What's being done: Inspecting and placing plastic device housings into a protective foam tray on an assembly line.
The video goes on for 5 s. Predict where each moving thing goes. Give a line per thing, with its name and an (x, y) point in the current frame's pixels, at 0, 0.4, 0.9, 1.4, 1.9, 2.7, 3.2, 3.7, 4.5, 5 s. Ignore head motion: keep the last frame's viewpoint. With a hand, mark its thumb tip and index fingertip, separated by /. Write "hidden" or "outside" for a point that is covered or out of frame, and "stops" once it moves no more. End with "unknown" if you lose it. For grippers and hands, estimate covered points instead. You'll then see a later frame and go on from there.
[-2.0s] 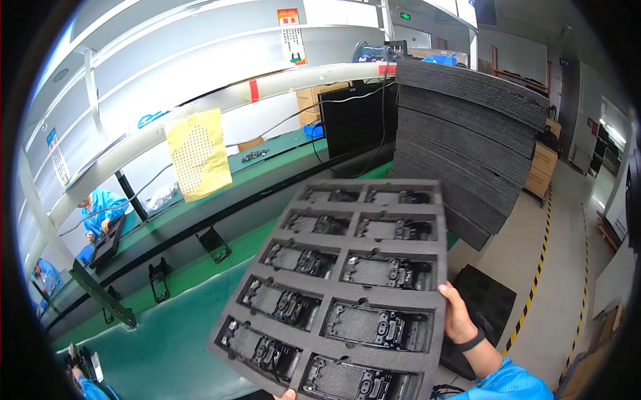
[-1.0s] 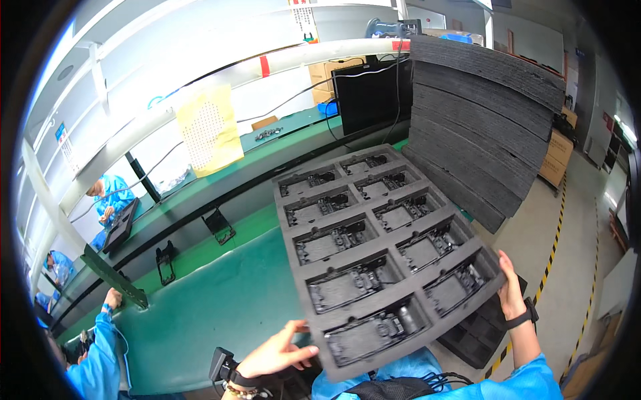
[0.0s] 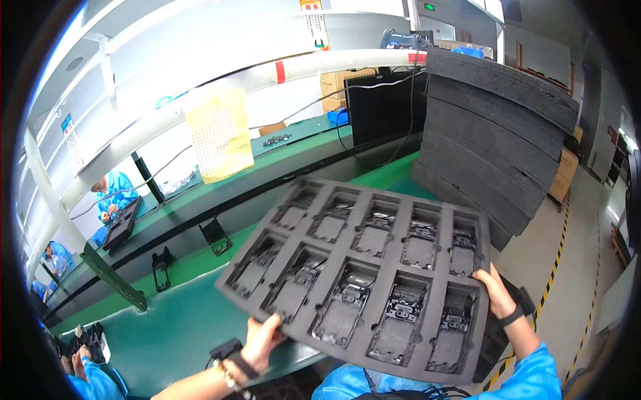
gray foam tray with ten pockets: (363, 262) (321, 289) stops
black plastic device housing: (295, 206) (295, 206) (295, 206) (221, 288) (191, 243) (267, 244) (276, 247) (277, 243) (273, 244) (260, 236)
black plastic device housing: (464, 245) (464, 245) (464, 245) (387, 222) (395, 201) (305, 215) (308, 200) (293, 216) (298, 213) (298, 198)
left hand: (280, 315)/(273, 310) outside (212, 311)/(195, 294) (211, 302)/(204, 292) (183, 256)/(180, 242) (262, 231)/(283, 222) (258, 227)/(277, 221) (279, 234)/(256, 221) (272, 229)/(270, 220) (254, 228)/(254, 230)
right hand: (477, 275)/(474, 255) (420, 231)/(414, 219) (419, 230)/(406, 216) (402, 222)/(398, 197) (397, 195)/(394, 189) (310, 222)/(298, 212) (318, 196)/(311, 201) (296, 221)/(294, 220) (304, 215)/(292, 221) (313, 195)/(297, 203)

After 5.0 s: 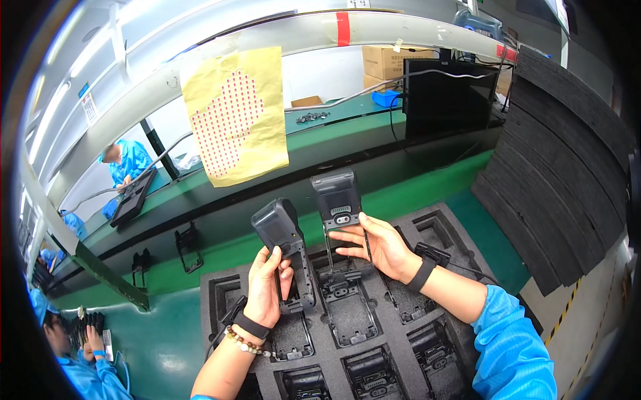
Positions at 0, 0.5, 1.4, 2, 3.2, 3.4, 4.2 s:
black plastic device housing: (285, 252) (292, 246) (294, 252) (302, 247) (292, 248) (292, 247) (257, 223)
black plastic device housing: (343, 218) (335, 232) (364, 228) (344, 234) stops
left hand: (277, 248)/(278, 249) (278, 249)/(282, 240) (270, 246)/(285, 232) (301, 261)/(287, 233) (264, 246)/(295, 240) (261, 244)/(290, 236) (267, 234)/(239, 212)
right hand: (362, 213)/(339, 219) (358, 222)/(338, 233) (364, 216)/(341, 236) (342, 241)/(324, 249) (356, 220)/(335, 238) (354, 220)/(331, 238) (346, 221)/(325, 240)

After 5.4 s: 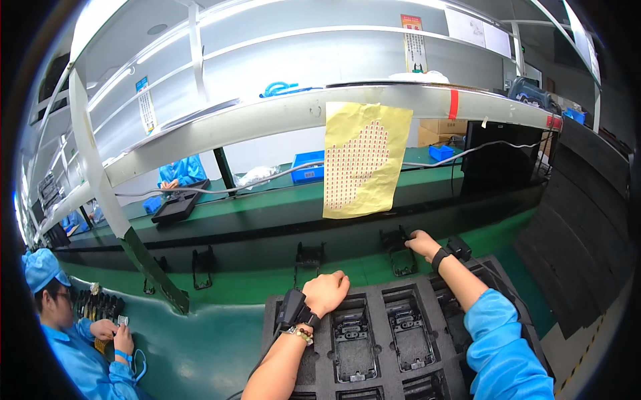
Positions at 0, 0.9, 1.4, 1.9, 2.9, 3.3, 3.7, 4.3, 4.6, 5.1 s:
black plastic device housing: (399, 251) (382, 259) stops
black plastic device housing: (353, 338) (353, 338) (354, 343) (345, 328) (366, 273) (370, 273) (368, 278) (369, 277) (371, 281) (373, 286)
black plastic device housing: (453, 315) (453, 315) (456, 316) (456, 313) (411, 271) (420, 261) (412, 266) (411, 256) (418, 258) (413, 272)
left hand: (345, 278)/(341, 282) (341, 287)/(328, 291) (328, 339)/(324, 329) (329, 322)/(331, 317) (366, 289)/(369, 265) (362, 286)/(374, 271) (335, 263)/(377, 269) (333, 263)/(378, 270) (344, 270)/(372, 268) (379, 291)/(347, 260)
right hand: (406, 244)/(408, 237) (422, 331)/(417, 295) (462, 319)/(450, 283) (466, 303)/(457, 282) (408, 279)/(400, 261) (414, 268)/(403, 254) (424, 257)/(400, 262) (421, 262)/(409, 262) (425, 258)/(418, 263) (405, 282)/(397, 280)

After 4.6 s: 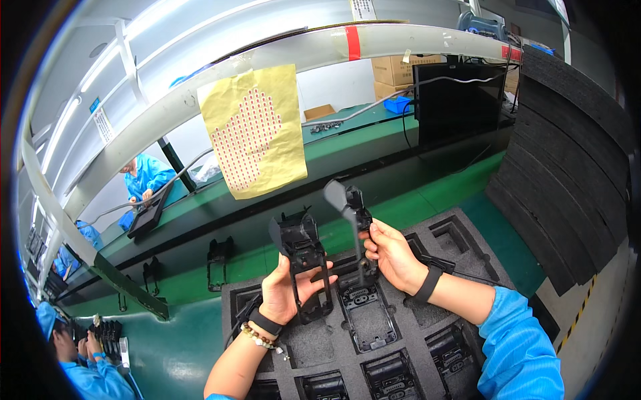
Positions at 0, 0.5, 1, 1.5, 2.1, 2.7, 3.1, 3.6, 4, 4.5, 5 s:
black plastic device housing: (303, 260) (310, 264) (311, 263) (299, 259) (307, 251) (305, 249) (300, 248) (308, 250) (310, 248) (315, 251) (307, 251)
black plastic device housing: (356, 226) (348, 244) (346, 242) (351, 238) (346, 232) (343, 233) (351, 225) (372, 233) (363, 238) (352, 242) (350, 233)
left hand: (278, 251)/(313, 242) (319, 268)/(288, 237) (315, 261)/(289, 241) (292, 252)/(312, 245) (296, 251)/(288, 241) (292, 252)/(299, 250) (277, 245)/(312, 238) (287, 249)/(302, 231) (306, 257)/(297, 238) (307, 256)/(304, 245) (307, 261)/(302, 241)
right hand: (371, 223)/(364, 229) (347, 254)/(345, 251) (347, 247)/(343, 257) (359, 231)/(341, 249) (367, 221)/(345, 228) (366, 223)/(346, 233) (369, 222)/(358, 229) (370, 224)/(346, 235) (367, 221)/(349, 244) (356, 236)/(339, 248) (352, 248)/(346, 227)

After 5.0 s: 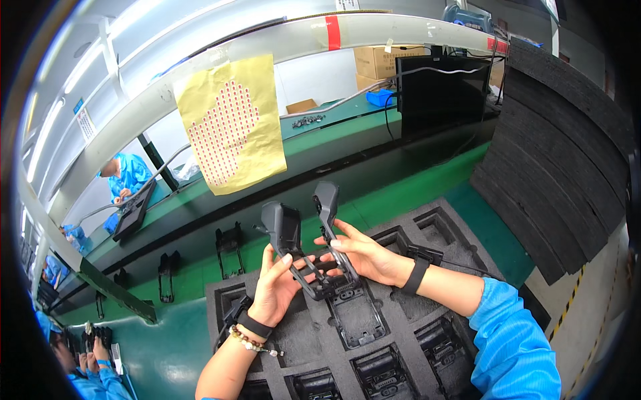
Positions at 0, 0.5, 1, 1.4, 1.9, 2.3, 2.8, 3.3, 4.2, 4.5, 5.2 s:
black plastic device housing: (290, 247) (281, 247) (285, 246) (285, 246) (281, 246) (290, 241) (272, 239) (288, 238) (412, 171) (410, 173) (405, 176)
black plastic device housing: (333, 228) (334, 222) (340, 234) (330, 237) (330, 198) (336, 208) (319, 215) stops
left hand: (290, 258)/(285, 237) (296, 274)/(283, 234) (278, 249)/(292, 247) (277, 247)/(295, 249) (281, 247)/(299, 249) (281, 242)/(299, 246) (285, 252)/(285, 246) (286, 251)/(286, 243) (283, 251)/(290, 241) (285, 252)/(292, 243) (287, 253)/(294, 245)
right hand: (336, 243)/(329, 221) (336, 252)/(330, 215) (346, 223)/(327, 228) (339, 230)/(324, 226) (334, 190)/(334, 190) (344, 200)/(351, 197) (308, 271)/(311, 261) (319, 284)/(313, 261) (425, 178)/(425, 180) (423, 187)/(424, 183) (417, 195)/(408, 186)

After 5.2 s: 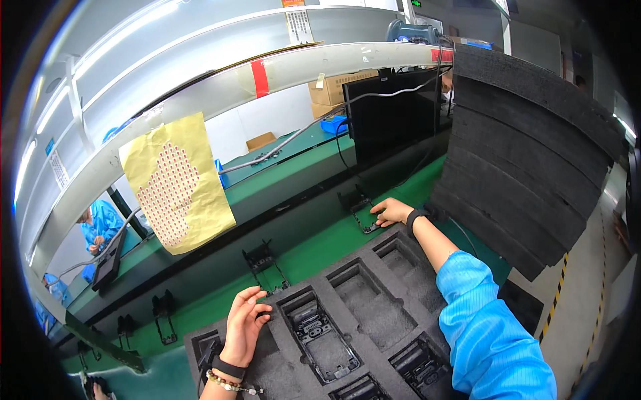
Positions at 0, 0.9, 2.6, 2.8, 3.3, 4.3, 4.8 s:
black plastic device housing: (360, 207) (339, 245) stops
black plastic device housing: hidden hidden outside outside (274, 318) (275, 315) (281, 319)
black plastic device housing: hidden hidden (479, 330) (480, 328) (357, 281) (322, 293) (326, 280)
left hand: (252, 298)/(258, 289) (255, 295)/(261, 287) outside outside (276, 319)/(283, 297) (244, 309)/(283, 291) (268, 321)/(288, 299)
right hand: (379, 219)/(369, 212) (376, 190)/(364, 188) (493, 312)/(480, 298) (501, 308)/(486, 289) (362, 283)/(339, 258) (339, 272)/(316, 281) (342, 263)/(325, 275)

